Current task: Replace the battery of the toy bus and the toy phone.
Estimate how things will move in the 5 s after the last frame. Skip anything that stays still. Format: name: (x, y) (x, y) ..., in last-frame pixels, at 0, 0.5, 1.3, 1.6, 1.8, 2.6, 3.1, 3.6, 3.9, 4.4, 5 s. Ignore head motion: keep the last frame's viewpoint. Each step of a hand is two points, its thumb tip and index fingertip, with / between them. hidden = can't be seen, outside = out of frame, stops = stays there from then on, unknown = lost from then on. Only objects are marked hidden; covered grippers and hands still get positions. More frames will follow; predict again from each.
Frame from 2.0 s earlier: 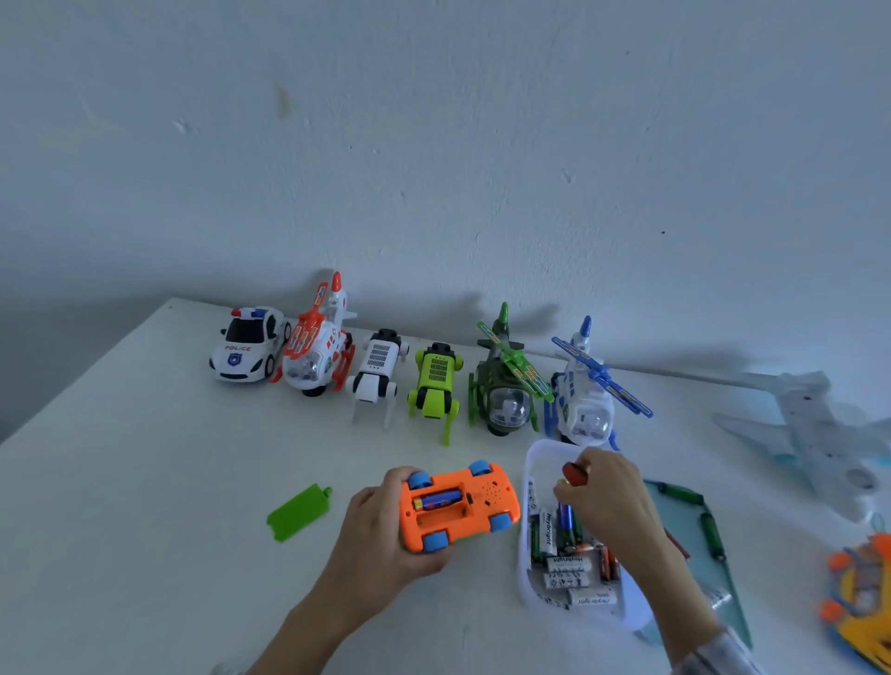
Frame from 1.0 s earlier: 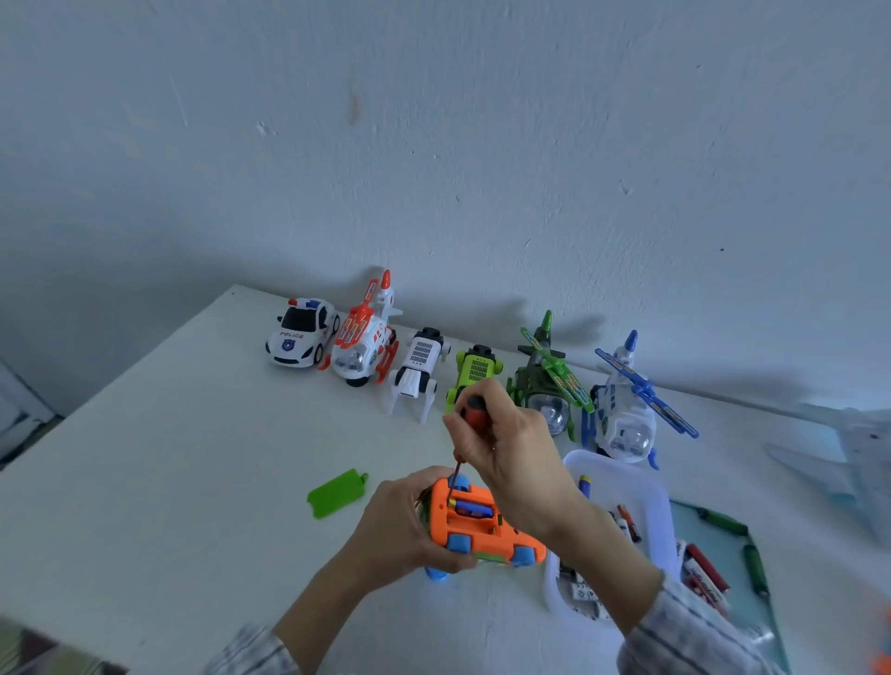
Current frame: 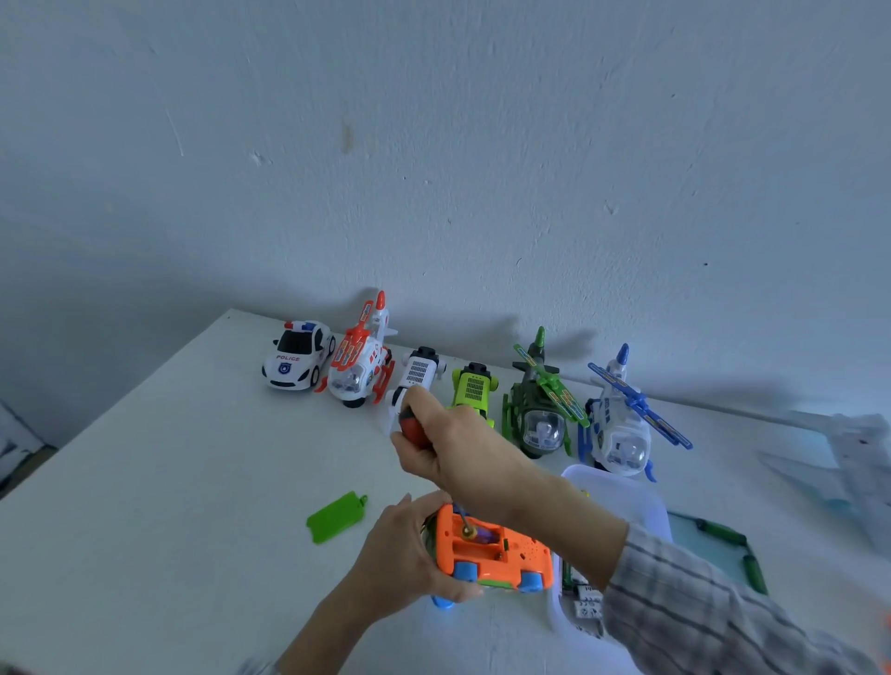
green toy bus with orange base: (489, 554) (492, 546) (467, 541) (490, 550) (491, 551) (491, 551) (492, 547) (491, 546) (479, 544) (462, 543) (489, 545)
red-handled screwdriver: (422, 443) (474, 474) (414, 495) stops
blue battery: (477, 532) (475, 530) (476, 526) (538, 482) (587, 500) (605, 513) stops
red battery: (710, 577) (710, 577) (710, 577) (710, 577) (710, 577) (717, 588) (682, 490) (529, 511) (492, 515) (485, 523) (478, 531)
left hand: (484, 591)/(465, 533) (484, 587)/(473, 510) stops
right hand: (390, 433)/(413, 430) (494, 472)/(496, 464) (464, 527)/(453, 511) (524, 496)/(530, 491) (584, 505)/(582, 491) (712, 566)/(704, 562) (674, 506)/(667, 486) (514, 511)/(529, 490) (475, 510)/(488, 506) (466, 565)/(445, 525) (508, 506)/(490, 502)

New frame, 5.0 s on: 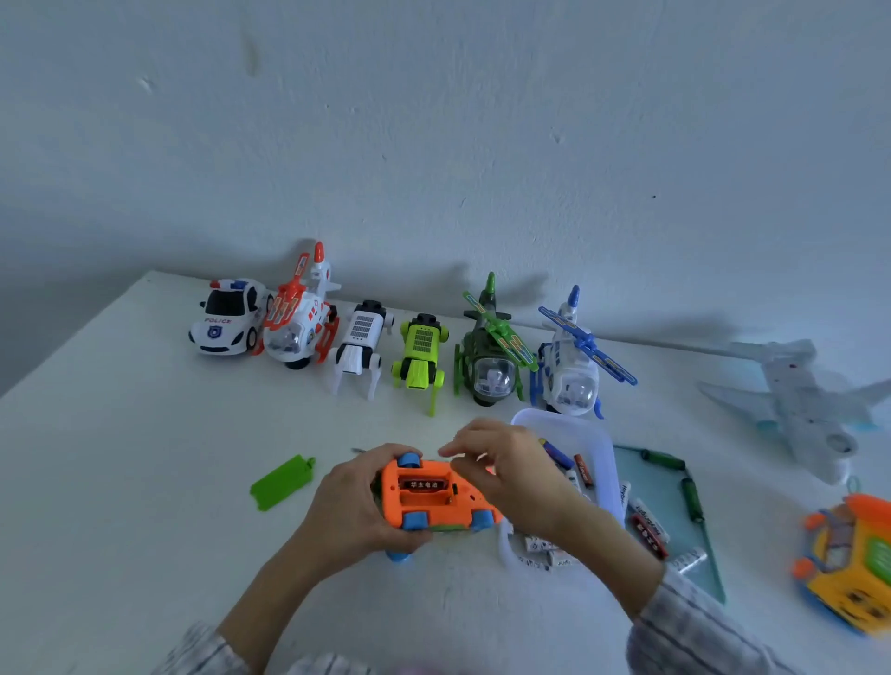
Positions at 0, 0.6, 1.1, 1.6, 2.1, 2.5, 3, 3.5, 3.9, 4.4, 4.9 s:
green toy bus with orange base: (439, 495) (443, 502) (442, 499) (443, 506) (433, 439) (421, 428) (310, 398) (211, 416) (261, 405) (366, 423) (373, 423)
green battery cover: (283, 482) (283, 482) (283, 482) (283, 482) (283, 482) (283, 482) (277, 487) (271, 492) (384, 408) (366, 405) (375, 414)
red battery: (423, 484) (425, 492) (426, 489) (426, 496) (418, 441) (397, 439) (289, 397) (183, 420) (236, 409) hidden hidden
red battery: (647, 534) (647, 534) (640, 451) (503, 439) (451, 438) (414, 448) (305, 409) (206, 430) (254, 420) hidden hidden
left hand: (432, 542)/(424, 463) (438, 550)/(423, 469) (433, 550)/(420, 466) (438, 557)/(420, 467) (450, 487)/(402, 401) (445, 473)/(387, 398) (347, 445)/(280, 384) (248, 458)/(168, 405) (291, 453)/(224, 391) (406, 470)/(357, 373) (414, 470)/(366, 377)
right hand: (457, 456)/(438, 454) (649, 526)/(654, 517) (631, 460)/(622, 454) (507, 426)/(519, 415) (442, 414)/(483, 425) (405, 418)/(446, 439) (331, 379)/(325, 412) (315, 480)/(285, 477) (387, 425)/(385, 400) (429, 443)/(377, 420) (430, 445)/(393, 427)

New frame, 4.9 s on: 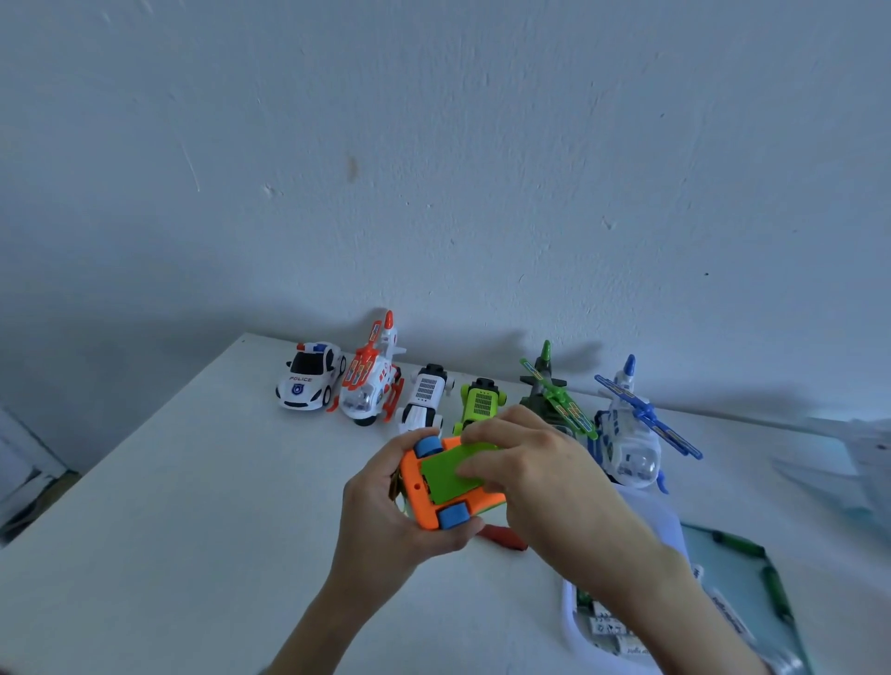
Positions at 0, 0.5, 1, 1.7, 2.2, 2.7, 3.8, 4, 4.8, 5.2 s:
green toy bus with orange base: (450, 482) (453, 484) (482, 466) (709, 505) (860, 524) (770, 485) (712, 475) stops
yellow toy phone with blue base: outside outside outside outside outside outside (743, 537) (581, 535) (418, 508) (473, 515)
red-handled screwdriver: (498, 534) (498, 534) (498, 534) (498, 534) (498, 534) (498, 534) (498, 534) (500, 527) (507, 494) (529, 464)
yellow battery cover: hidden hidden hidden hidden hidden hidden hidden hidden (393, 523) (450, 514)
left hand: (486, 529)/(440, 438) (490, 534)/(443, 441) (498, 530)/(455, 443) (727, 552)/(658, 438) outside/(821, 492) (789, 469)/(771, 471) (818, 559)/(736, 493) (650, 569)/(555, 500) (432, 561)/(400, 478) (485, 544)/(457, 472)
right hand: (497, 507)/(465, 487) (490, 526)/(451, 493) (482, 542)/(474, 461) (707, 546)/(736, 460) outside/(886, 519) outside (796, 514)/(754, 498) (636, 504)/(609, 519) (503, 486)/(504, 492) (537, 416)/(537, 447)

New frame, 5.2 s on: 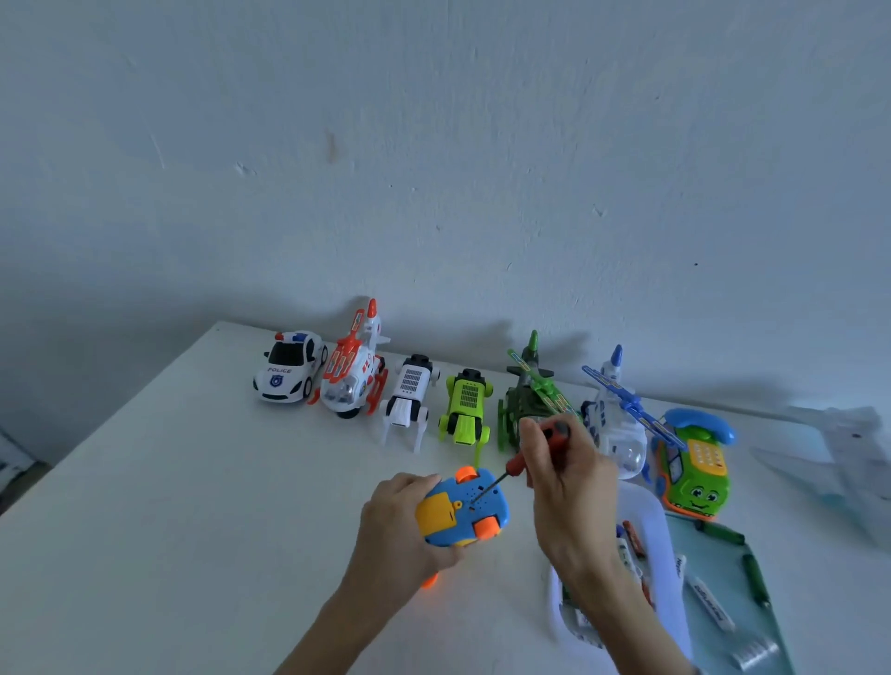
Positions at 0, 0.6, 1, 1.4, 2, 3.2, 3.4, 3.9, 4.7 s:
red-handled screwdriver: (518, 463) (539, 468) (538, 481) (506, 521) (517, 518) (456, 440) (453, 439) (393, 439) (479, 500)
yellow battery cover: (436, 514) (438, 510) (447, 511) (414, 499) (362, 507) (343, 520) stops
white battery: hidden hidden hidden hidden (440, 497) (455, 511) stops
white battery: hidden hidden hidden hidden (442, 510) (456, 527) stops
left hand: (471, 540)/(443, 467) (493, 524)/(453, 476) (486, 513)/(457, 493) (432, 481)/(429, 476) (402, 481)/(377, 455) (478, 551)/(449, 501) (476, 554)/(449, 501) (473, 555)/(447, 510) (463, 552)/(452, 500)
right hand: (527, 414)/(526, 445) (565, 432)/(540, 461) (561, 442)/(543, 477) (459, 499)/(489, 510) (482, 499)/(512, 518) (423, 415)/(448, 433) (418, 412)/(441, 428) (357, 441)/(377, 437) (430, 495)/(460, 484)

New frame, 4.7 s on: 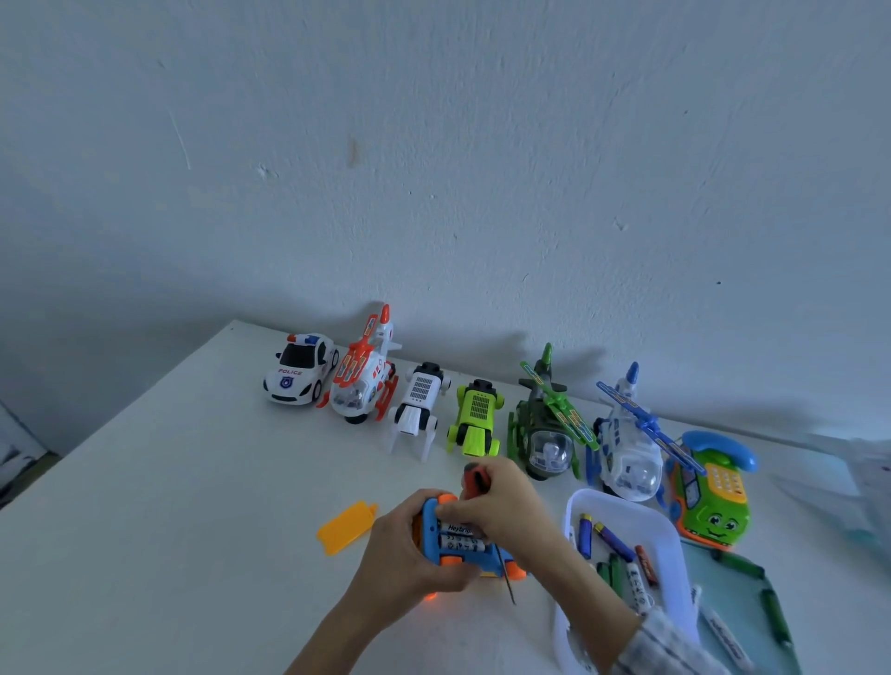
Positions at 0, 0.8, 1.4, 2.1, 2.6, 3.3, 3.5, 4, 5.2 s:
yellow toy phone with blue base: (466, 539) (446, 533) (481, 543) (473, 541) (473, 540) (468, 542) (463, 542) (453, 534) (449, 520)
red-handled screwdriver: (486, 515) (483, 523) (644, 548) (539, 487) (528, 485) (556, 500) (553, 510) (557, 498) hidden
white battery: (461, 527) (455, 527) (610, 567) hidden hidden hidden hidden hidden hidden
white battery: (462, 543) (463, 546) (464, 549) (455, 545) (452, 547) (448, 549) (442, 549) (437, 535) (439, 523)
left hand: (469, 570)/(459, 514) (474, 565)/(465, 512) (487, 580)/(468, 491) (480, 579)/(448, 509) (478, 574)/(442, 507) (481, 581)/(447, 505) (476, 579)/(442, 506) (465, 575)/(426, 506) (461, 556)/(423, 479)
right hand: (437, 507)/(469, 498) (449, 533)/(470, 533) (615, 548)/(632, 546) (501, 445)/(539, 485) (504, 436)/(539, 474) (556, 452)/(560, 483) (552, 466)/(560, 495) (563, 456)/(566, 490) (449, 514)/(453, 504)

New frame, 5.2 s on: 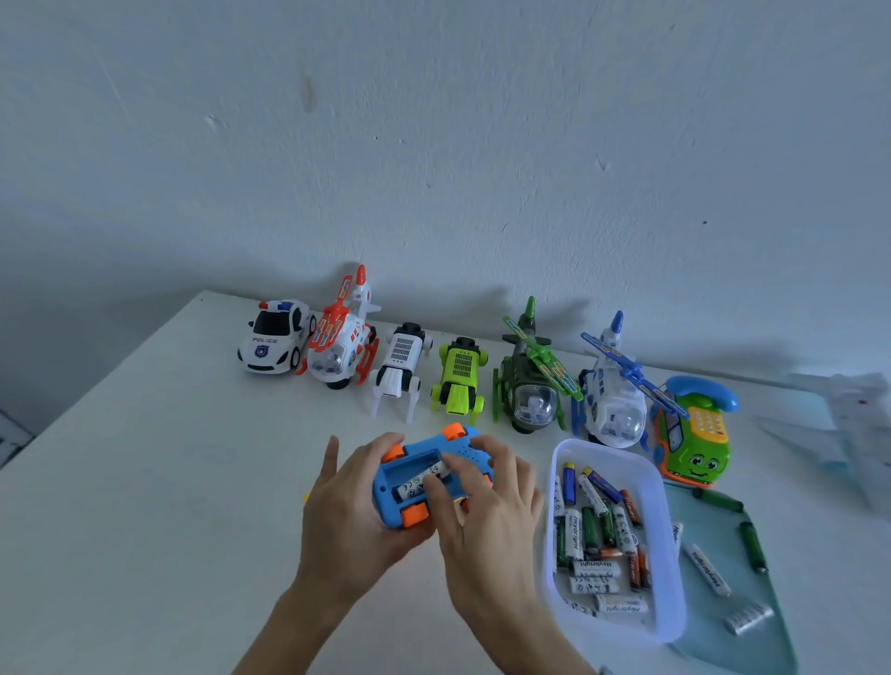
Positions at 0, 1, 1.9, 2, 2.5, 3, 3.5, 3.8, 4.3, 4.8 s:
yellow toy phone with blue base: (432, 477) (504, 521) (752, 593) (766, 601) (826, 595) (825, 589) (829, 577) (810, 573) (783, 568) (774, 570)
white battery: (422, 480) (600, 500) hidden hidden hidden hidden hidden hidden hidden hidden
green battery: (718, 500) (718, 500) (730, 494) (753, 493) outside (881, 589) (818, 567) (788, 556) (748, 558) (740, 561)
left hand: (445, 511)/(403, 439) (534, 567)/(461, 478) (803, 661)/(692, 543) (830, 670)/(696, 547) (885, 651)/(753, 539) (870, 639)/(784, 539) (859, 624)/(783, 534) (842, 613)/(744, 526) (814, 613)/(736, 529) (803, 613)/(725, 533)
right hand: (430, 471)/(436, 461) (599, 508)/(596, 499) (751, 515)/(729, 486) (765, 507)/(759, 489) outside (853, 594)/outside (830, 607)/(827, 594) (833, 613)/(767, 478) (794, 509)/(767, 454) (759, 551)/(744, 525)

